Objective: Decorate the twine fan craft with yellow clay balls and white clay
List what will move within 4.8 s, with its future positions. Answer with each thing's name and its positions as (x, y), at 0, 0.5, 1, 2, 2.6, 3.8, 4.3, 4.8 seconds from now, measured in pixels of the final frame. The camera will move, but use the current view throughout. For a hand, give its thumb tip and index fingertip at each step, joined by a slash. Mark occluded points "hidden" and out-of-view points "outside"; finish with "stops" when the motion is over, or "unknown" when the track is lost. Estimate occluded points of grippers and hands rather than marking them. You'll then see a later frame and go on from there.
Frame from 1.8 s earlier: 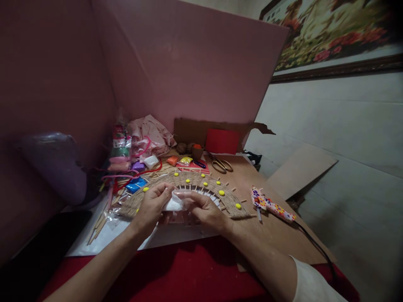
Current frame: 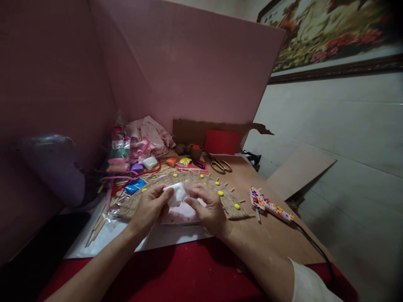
white clay in small clear plastic bag: (177, 194) (177, 196) (178, 200) (190, 232) (183, 226) (171, 226) (172, 223) (170, 229)
left hand: (177, 188)/(174, 197) (177, 190)/(176, 195) (177, 191)/(180, 183) (183, 207)/(184, 210) (185, 201)/(180, 208) (183, 195)/(176, 205) (180, 192)/(175, 202) (183, 196)/(178, 205)
right hand: (186, 199)/(182, 191) (184, 202)/(181, 193) (187, 200)/(182, 198) (190, 208)/(188, 215) (192, 208)/(187, 210) (183, 225)/(173, 212) (181, 225)/(177, 211) (176, 237)/(168, 220)

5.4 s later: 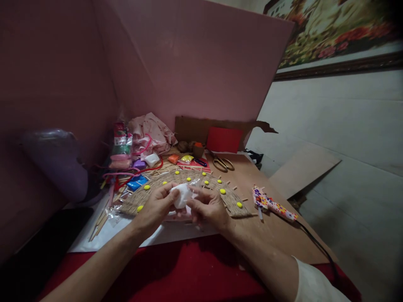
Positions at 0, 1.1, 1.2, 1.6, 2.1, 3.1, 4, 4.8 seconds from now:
right hand: (187, 200)/(181, 186) (192, 199)/(183, 190) (192, 203)/(181, 191) (193, 194)/(189, 190) (191, 192)/(184, 187) (192, 191)/(183, 186) (190, 196)/(189, 191) (192, 192)/(190, 190)

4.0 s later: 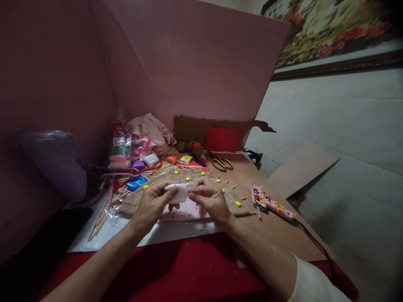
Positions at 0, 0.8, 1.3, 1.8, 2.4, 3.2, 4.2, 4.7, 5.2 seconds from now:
white clay in small clear plastic bag: (178, 193) (179, 193) (180, 194) (179, 194) (180, 204) (182, 230) (174, 218) (174, 222) (173, 221)
left hand: (181, 188)/(183, 190) (182, 194)/(185, 191) (182, 193)/(185, 190) (182, 193)/(184, 191) (174, 184)/(183, 191) (185, 200)/(181, 204) (182, 190)/(177, 196) stops
right hand: (189, 195)/(187, 190) (191, 191)/(188, 189) (193, 190)/(191, 189) (191, 194)/(190, 188) (191, 194)/(190, 197) (188, 212)/(187, 215) (186, 204)/(178, 205) (183, 218)/(180, 216) (182, 220)/(179, 215)

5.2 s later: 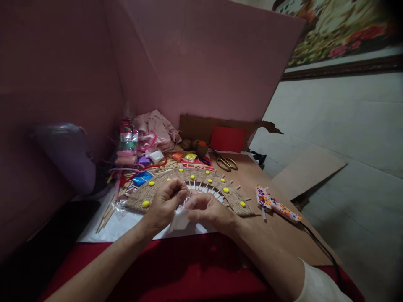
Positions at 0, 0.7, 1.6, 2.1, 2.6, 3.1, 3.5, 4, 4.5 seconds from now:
white clay in small clear plastic bag: (180, 217) (180, 216) (181, 215) (181, 216) (179, 215) (186, 191) (186, 195) stops
left hand: (188, 190)/(184, 196) (188, 188)/(183, 193) (188, 187)/(183, 194) (188, 188)/(182, 193) (188, 186)/(183, 191) (188, 186)/(188, 189) (188, 189)/(187, 193) (189, 187)/(187, 190) (189, 185)/(189, 187)
right hand: (190, 216)/(186, 211) (190, 215)/(186, 210) (190, 209)/(184, 205) (190, 210)/(185, 208) (186, 210)/(185, 208) (194, 191)/(189, 182) (189, 203)/(187, 191) (190, 201)/(189, 193) (193, 199)/(191, 186)

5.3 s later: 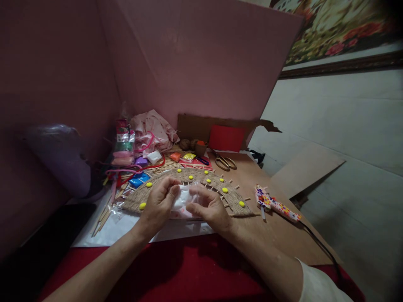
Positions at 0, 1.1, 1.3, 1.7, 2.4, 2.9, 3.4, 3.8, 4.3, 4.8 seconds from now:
white clay in small clear plastic bag: (183, 198) (185, 194) (186, 195) (186, 193) (181, 195) (182, 198) (183, 189) (184, 185) (182, 191) (190, 202)
left hand: (181, 185)/(181, 189) (188, 189)/(182, 193) (190, 190)/(183, 197) (188, 187)/(183, 193) (181, 181)/(179, 190) (184, 183)/(178, 193) (188, 191)/(186, 180) (185, 184)/(184, 189) (186, 186)/(184, 188) (188, 190)/(188, 189)
right hand: (186, 208)/(183, 193) (189, 202)/(187, 189) (187, 207)/(191, 198) (190, 199)/(194, 190) (192, 198)/(187, 194) (190, 204)/(184, 198) (193, 189)/(192, 200) (196, 186)/(195, 188) (191, 195)/(189, 190) (198, 194)/(188, 192)

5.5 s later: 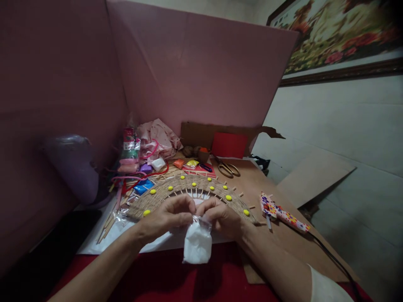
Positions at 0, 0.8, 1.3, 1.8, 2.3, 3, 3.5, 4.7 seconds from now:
white clay in small clear plastic bag: (198, 242) (185, 232) (187, 239) (183, 238) (189, 238) (190, 201) stops
left hand: (195, 216)/(193, 215) (189, 202)/(184, 208) (190, 205)/(185, 211) (191, 204)/(185, 208) (191, 203)/(186, 208) (188, 194)/(188, 193) (188, 194)/(189, 194) (189, 196)/(186, 196)
right hand: (204, 224)/(196, 220) (196, 225)/(193, 223) (199, 239)/(196, 231) (197, 238)/(190, 231) (192, 242)/(189, 234) (199, 207)/(189, 198) (198, 206)/(189, 194) (196, 208)/(190, 193)

